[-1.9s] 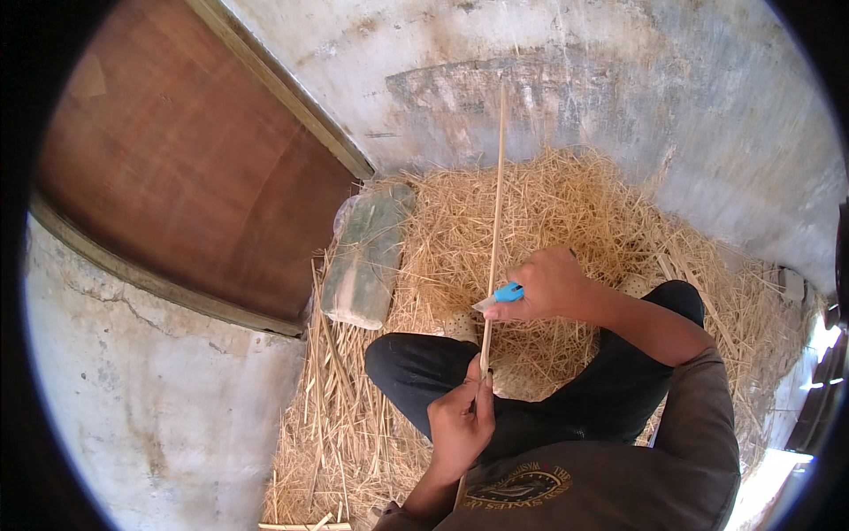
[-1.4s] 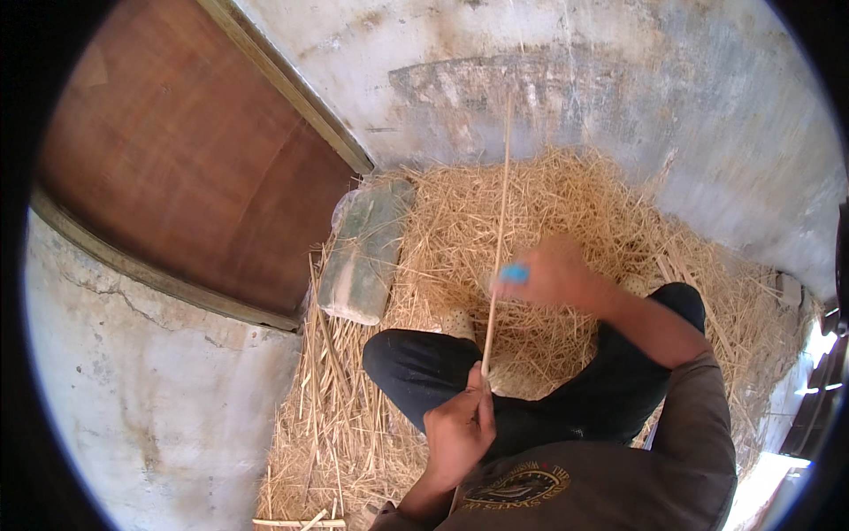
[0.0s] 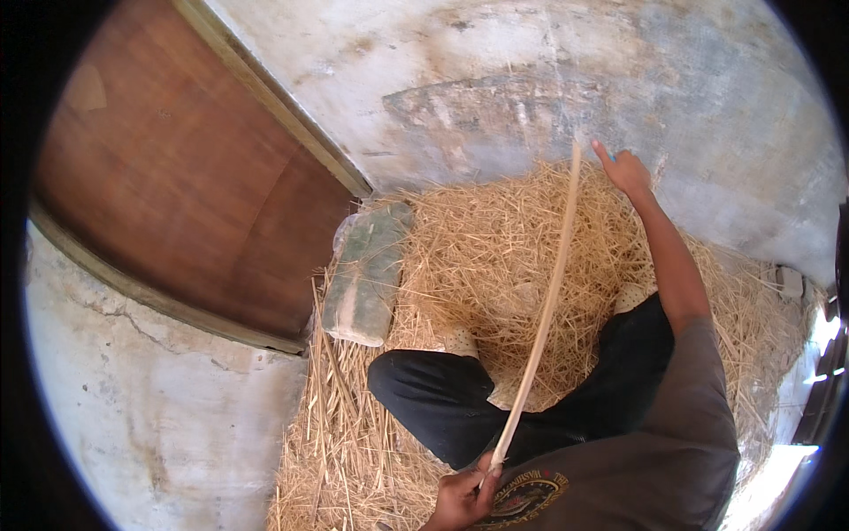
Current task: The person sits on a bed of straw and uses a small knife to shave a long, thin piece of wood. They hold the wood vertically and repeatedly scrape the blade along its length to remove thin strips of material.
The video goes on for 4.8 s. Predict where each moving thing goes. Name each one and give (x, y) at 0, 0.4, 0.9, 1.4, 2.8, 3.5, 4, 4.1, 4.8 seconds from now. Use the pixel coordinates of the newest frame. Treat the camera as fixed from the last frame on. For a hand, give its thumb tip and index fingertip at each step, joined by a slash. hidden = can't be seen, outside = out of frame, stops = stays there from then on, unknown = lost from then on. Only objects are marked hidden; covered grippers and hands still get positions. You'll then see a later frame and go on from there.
long thin bamboo strip: (533, 365) (485, 322) (475, 321) (492, 338) (476, 325) (481, 323) (487, 321) (483, 329) (508, 339)
small blue-handled knife: (613, 159) (501, 330) (491, 309) (512, 272) (491, 330) (494, 313) (525, 226) (501, 289) (550, 186)
left hand: (494, 465)/(494, 446) (484, 387)/(486, 369) (476, 398)/(474, 385) (482, 412)/(482, 407) (472, 409)/(470, 390) (475, 408)/(473, 384) (478, 414)/(475, 391) (476, 416)/(475, 394) (490, 428)/(491, 414)
right hand: (586, 145)/(612, 177) (492, 336)/(533, 312) (482, 312)/(524, 294) (487, 304)/(531, 293) (483, 333)/(521, 312) (482, 335)/(521, 309) (489, 302)/(528, 287) (491, 294)/(531, 279) (530, 190)/(572, 201)

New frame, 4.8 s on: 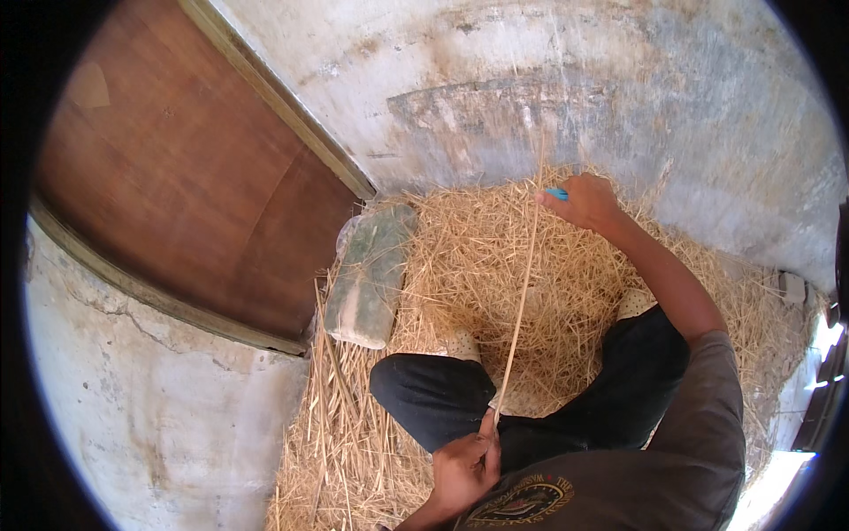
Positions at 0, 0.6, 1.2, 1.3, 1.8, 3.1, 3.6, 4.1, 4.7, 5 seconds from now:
long thin bamboo strip: (512, 348) (495, 336) (492, 326) (495, 329) (495, 329) (503, 331) (517, 347) (501, 354) (486, 338) (488, 336)
small blue-handled knife: (556, 194) (562, 230) (512, 287) (507, 324) (519, 276) (521, 305) (555, 220) (595, 186) (498, 334) (499, 335)
left hand: (493, 437)/(494, 422) (492, 406)/(493, 389) (487, 409)/(481, 385) (488, 410)/(482, 386) (487, 414)/(486, 396) (492, 412)/(494, 396) (496, 438)/(500, 422) (485, 441)/(487, 421) (488, 402)/(487, 384) (487, 407)/(486, 391)
right hand: (536, 198)/(578, 209) (542, 237)/(587, 248) (494, 317)/(539, 304) (494, 345)/(537, 323) (496, 310)/(533, 300) (506, 316)/(545, 300) (536, 236)/(577, 233) (566, 180)/(597, 206) (488, 354)/(528, 326) (489, 351)/(531, 323)

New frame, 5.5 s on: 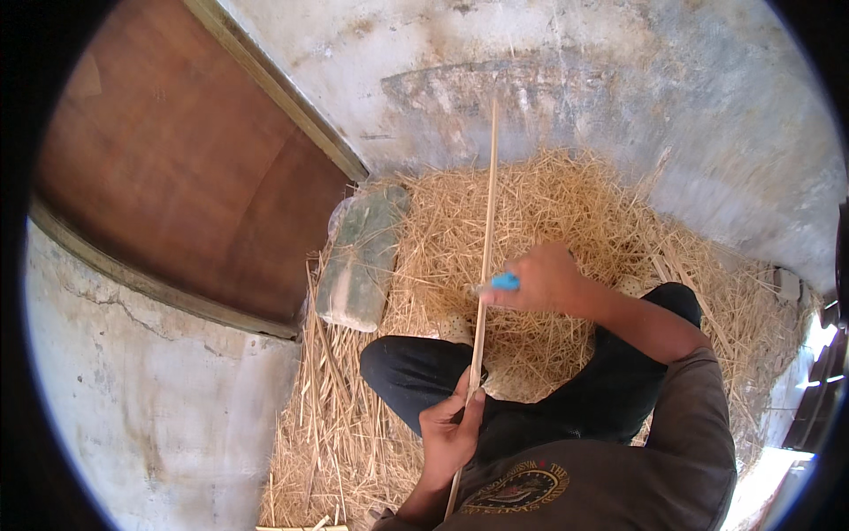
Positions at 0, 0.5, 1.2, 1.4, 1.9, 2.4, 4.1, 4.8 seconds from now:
long thin bamboo strip: (480, 312) (502, 330) (477, 336) (471, 308) (471, 315) (470, 313) (472, 314) (488, 320)
small blue-handled knife: (501, 283) (530, 220) (579, 174) (506, 314) (498, 295) (499, 279) (498, 293) (524, 228)
left hand: (482, 397)/(476, 374) (492, 420)/(487, 395) (467, 419)/(474, 402) (465, 384)/(470, 362) (471, 378)/(474, 358) (467, 379)/(475, 360) (463, 375)/(479, 361) (486, 393)/(485, 369)
right hand: (487, 308)/(530, 288) (508, 250)/(550, 245) (553, 172)/(587, 196) (497, 324)/(537, 301) (487, 322)/(525, 291) (486, 302)/(524, 270) (482, 315)/(526, 294) (494, 269)/(539, 261)

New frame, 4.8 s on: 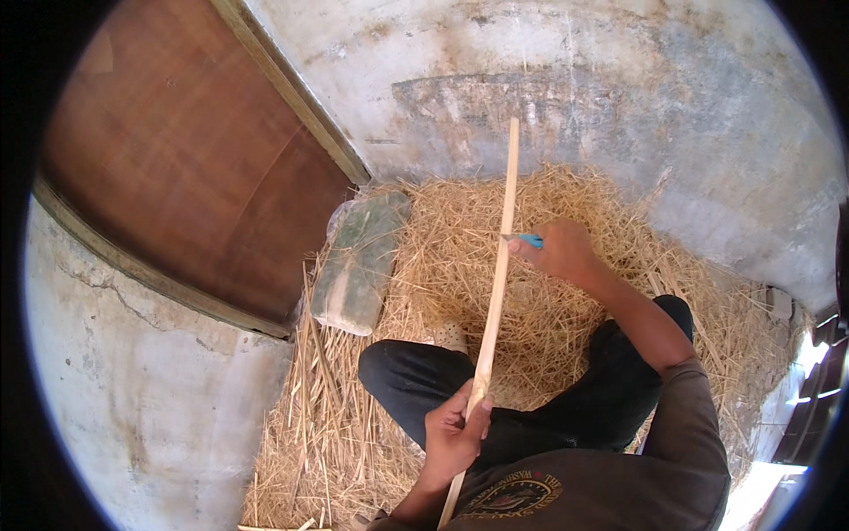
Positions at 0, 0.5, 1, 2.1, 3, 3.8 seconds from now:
small blue-handled knife: (528, 239) (530, 216) (508, 301) (509, 347) (498, 333) (511, 316)
left hand: (488, 397)/(487, 374) (488, 410)/(488, 388) (484, 423)/(481, 398) (468, 393)/(479, 378) (472, 408)/(476, 386) (477, 407)/(490, 391)
right hand: (498, 277)/(541, 271) (500, 257)/(543, 256) (494, 292)/(536, 274) (500, 353)/(536, 331) (485, 348)/(523, 321) (496, 346)/(534, 318)

